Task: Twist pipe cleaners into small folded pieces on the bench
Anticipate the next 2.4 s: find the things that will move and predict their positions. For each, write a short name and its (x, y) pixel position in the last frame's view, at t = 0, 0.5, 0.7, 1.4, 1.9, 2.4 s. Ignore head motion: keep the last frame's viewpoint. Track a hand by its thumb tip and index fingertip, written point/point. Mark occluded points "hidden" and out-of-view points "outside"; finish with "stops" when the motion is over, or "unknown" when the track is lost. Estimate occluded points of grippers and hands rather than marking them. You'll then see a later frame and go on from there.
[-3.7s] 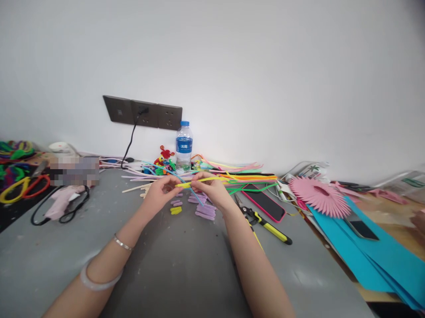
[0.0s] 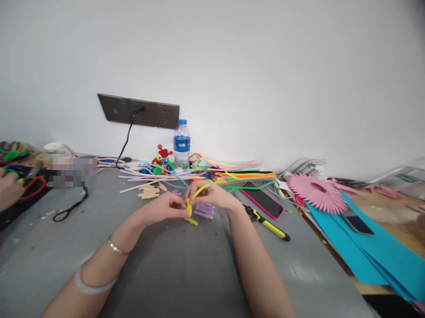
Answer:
long yellow pipe cleaner: (198, 192) (199, 183) (199, 184) (191, 191) (188, 185) (187, 185)
thin light blue stick: (185, 184) (192, 190) (191, 190) (182, 176) stops
left hand: (191, 214)/(187, 220) (185, 190)/(182, 188) (182, 186)/(179, 184) (179, 182)/(178, 182) stops
right hand: (191, 204)/(193, 201) (190, 186)/(198, 185) (189, 186)/(197, 186) (184, 184)/(187, 191) (183, 183)/(182, 185) (184, 184)/(187, 188)

